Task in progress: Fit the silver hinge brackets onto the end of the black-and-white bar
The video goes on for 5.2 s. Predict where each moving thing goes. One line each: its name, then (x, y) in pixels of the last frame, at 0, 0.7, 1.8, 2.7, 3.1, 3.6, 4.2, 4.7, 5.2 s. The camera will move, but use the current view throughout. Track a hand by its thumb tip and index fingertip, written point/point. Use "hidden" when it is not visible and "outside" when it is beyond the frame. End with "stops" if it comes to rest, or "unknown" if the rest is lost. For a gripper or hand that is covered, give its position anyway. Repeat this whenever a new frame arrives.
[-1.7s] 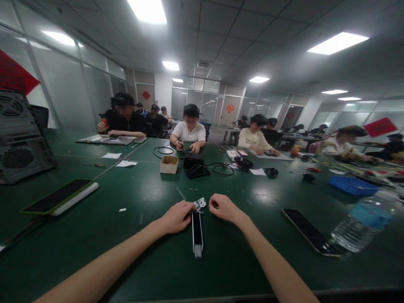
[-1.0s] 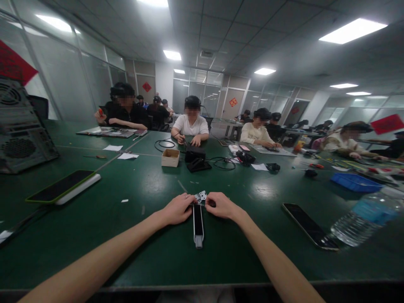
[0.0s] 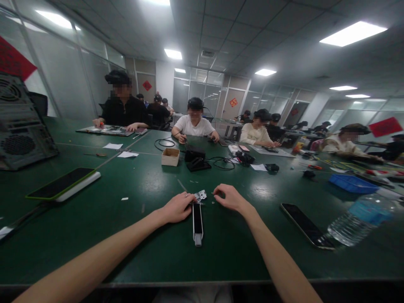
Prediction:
right hand: (217, 197)/(215, 196) (220, 197)/(220, 198) (225, 194)/(227, 197) (205, 202)/(207, 204) stops

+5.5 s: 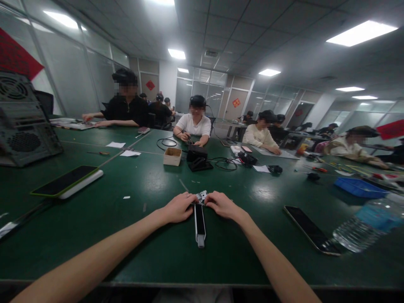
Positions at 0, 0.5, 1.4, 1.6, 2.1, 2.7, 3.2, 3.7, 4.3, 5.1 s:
black-and-white bar: (200, 224) (199, 224) (198, 225) (198, 224) (199, 225) (199, 219) (199, 217) (199, 215) (198, 218) (197, 211)
right hand: (208, 204)/(205, 206) (207, 204)/(206, 205) (204, 206)/(203, 205) (206, 202)/(205, 201) (224, 191)/(222, 192) (223, 194)/(219, 194) (222, 199)/(218, 197) (222, 205)/(219, 203) (226, 204)/(221, 199) (224, 204)/(222, 200)

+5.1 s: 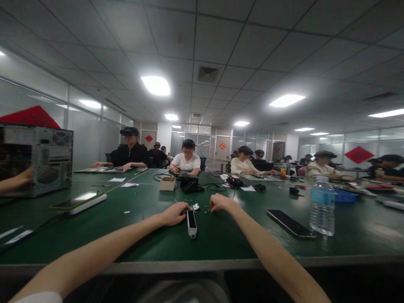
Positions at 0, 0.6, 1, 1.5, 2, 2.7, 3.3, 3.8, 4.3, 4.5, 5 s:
right hand: (215, 215)/(214, 212) (214, 218)/(217, 215) (216, 216)/(214, 213) (219, 214)/(215, 214) (221, 217)/(220, 216) (221, 218)/(216, 213) (205, 211)/(202, 209) (200, 211)/(194, 211) (201, 212)/(193, 213) stops

